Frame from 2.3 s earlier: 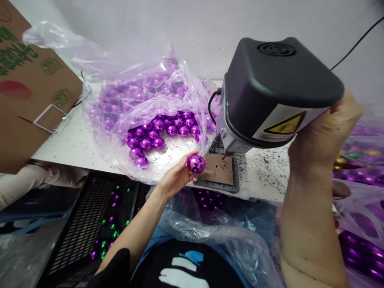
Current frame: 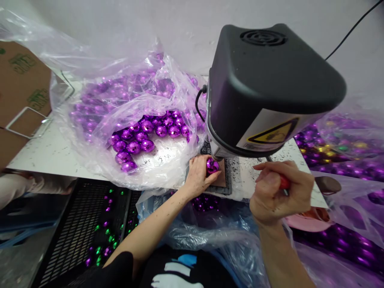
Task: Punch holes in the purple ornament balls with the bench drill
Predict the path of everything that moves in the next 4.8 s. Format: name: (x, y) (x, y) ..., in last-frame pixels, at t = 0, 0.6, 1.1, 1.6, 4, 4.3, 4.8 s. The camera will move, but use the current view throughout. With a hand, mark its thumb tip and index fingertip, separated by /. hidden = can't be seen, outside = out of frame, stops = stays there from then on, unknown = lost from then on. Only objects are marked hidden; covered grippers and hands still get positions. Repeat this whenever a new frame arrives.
drill feed lever with red grip: (282, 182) (262, 179) hidden hidden (331, 99) (334, 92) (323, 153)
purple ornament ball: (212, 166) (212, 166) (206, 176) (197, 193) hidden hidden hidden
purple ornament ball: (148, 146) (148, 146) (148, 146) (148, 146) (210, 165) stops
left hand: (218, 170)/(213, 161) (218, 170)/(213, 161) (215, 185)/(208, 168) (209, 204)/(201, 181) (213, 169)/(210, 157) (218, 172)/(213, 160) (216, 170)/(213, 160)
right hand: (264, 170)/(259, 165) (254, 172)/(250, 167) (330, 76)/(298, 106) (324, 77)/(298, 103) (343, 69)/(300, 102) (329, 70)/(297, 103) (299, 138)/(293, 138)

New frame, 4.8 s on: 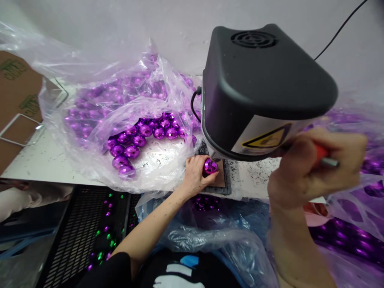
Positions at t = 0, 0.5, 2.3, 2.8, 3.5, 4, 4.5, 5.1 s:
drill feed lever with red grip: (318, 154) (283, 182) hidden hidden (325, 92) (329, 92) (296, 175) (274, 182)
purple ornament ball: (127, 171) (127, 171) (130, 174) (149, 167) (206, 166) (210, 168) stops
left hand: (215, 171)/(211, 161) (215, 171)/(211, 160) (134, 174)/(128, 166) (160, 170)/(150, 155) (211, 171)/(206, 158) (215, 171)/(211, 160) stops
right hand: (294, 139)/(288, 139) (267, 168)/(261, 169) unknown

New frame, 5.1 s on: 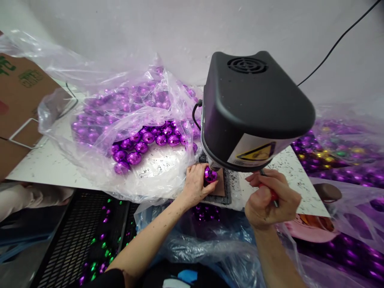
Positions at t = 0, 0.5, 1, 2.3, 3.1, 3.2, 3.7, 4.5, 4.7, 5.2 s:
drill feed lever with red grip: (272, 193) (289, 191) (322, 124) (317, 109) (315, 110) (315, 108) (318, 110) (279, 194) (273, 193) (254, 190)
purple ornament ball: (211, 175) (211, 175) (203, 197) hidden hidden hidden hidden hidden hidden hidden
purple ornament ball: hidden hidden hidden (197, 179) (209, 175) stops
left hand: (214, 180)/(210, 169) (214, 180)/(210, 169) (212, 208)/(206, 187) (197, 176)/(202, 169) (215, 180)/(210, 166) stops
right hand: (256, 184)/(250, 180) (264, 177)/(263, 169) (307, 108)/(283, 126) (289, 96)/(285, 122) (304, 94)/(285, 123) (303, 95)/(285, 122) (299, 98)/(284, 124) (263, 183)/(257, 177) (259, 184)/(255, 178) (249, 185)/(250, 178)

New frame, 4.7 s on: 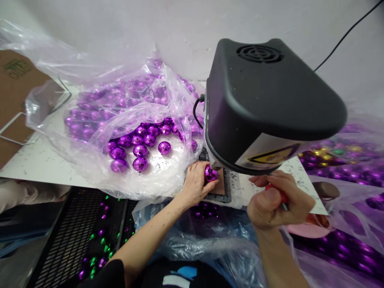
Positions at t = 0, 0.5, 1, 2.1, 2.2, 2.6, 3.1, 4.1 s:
drill feed lever with red grip: (278, 195) (257, 190) (335, 114) (328, 106) (329, 108) (329, 111) (330, 106) (285, 196)
purple ornament ball: (164, 148) (164, 148) (164, 148) (191, 179) (195, 177) (204, 172) (210, 174) (211, 174)
left hand: (215, 179)/(211, 166) (216, 179)/(211, 166) (215, 181)/(210, 166) (187, 171)/(192, 169) (198, 173)/(198, 169) (210, 175)/(203, 161) (215, 181)/(212, 165) (215, 179)/(213, 166)
right hand: (264, 185)/(259, 178) (252, 185)/(253, 178) (336, 94)/(291, 120) (306, 90)/(289, 116) (308, 91)/(288, 115) (314, 94)/(290, 116) (315, 93)/(289, 115) (263, 182)/(260, 177)

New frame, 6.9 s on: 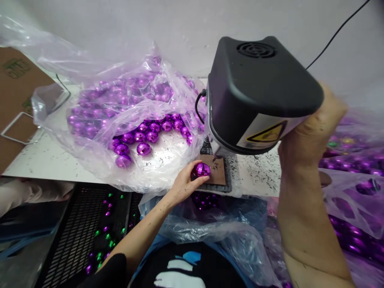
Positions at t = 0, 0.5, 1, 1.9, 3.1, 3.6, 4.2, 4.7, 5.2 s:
drill feed lever with red grip: hidden hidden hidden (278, 177) (326, 100) hidden hidden hidden hidden
purple ornament ball: (202, 171) (211, 165) (212, 164) (213, 165) (205, 195) hidden hidden hidden hidden
purple ornament ball: hidden hidden hidden hidden hidden hidden (183, 145) (182, 170) (199, 172)
left hand: (208, 177)/(204, 163) (212, 171)/(211, 158) (218, 169)/(213, 159) (217, 169)/(213, 158) (215, 205)/(211, 180) (188, 144)/(196, 135) (187, 148)/(186, 139) (177, 163)/(188, 160) (199, 170)/(203, 164)
right hand: (300, 81)/(290, 110) (304, 79)/(286, 108) (309, 83)/(289, 111) (263, 168)/(258, 166) (326, 93)/(288, 117) (319, 83)/(289, 113) (324, 86)/(287, 112) (318, 84)/(287, 112) (320, 90)/(290, 112)

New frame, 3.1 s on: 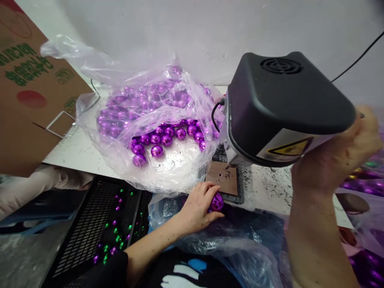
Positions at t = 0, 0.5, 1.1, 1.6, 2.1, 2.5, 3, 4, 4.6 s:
drill feed lever with red grip: (361, 117) hidden hidden hidden hidden hidden hidden (361, 129) (311, 191)
purple ornament ball: hidden hidden (196, 150) (194, 174) (211, 179) (212, 171) (222, 173) stops
left hand: (225, 214)/(222, 188) (201, 149)/(209, 141) (199, 153)/(199, 144) (191, 167)/(201, 165) (212, 176)/(215, 171) (217, 174)/(214, 163) (222, 179)/(223, 165) (229, 178)/(225, 166) (229, 178)/(226, 167)
right hand: (361, 110)/(314, 131) (353, 99)/(315, 126) (358, 103)/(313, 126) (351, 101)/(313, 126) (353, 107)/(317, 126) (359, 104)/(316, 124) (360, 104)/(314, 123) (343, 122)/(312, 130) (287, 183)/(286, 174)

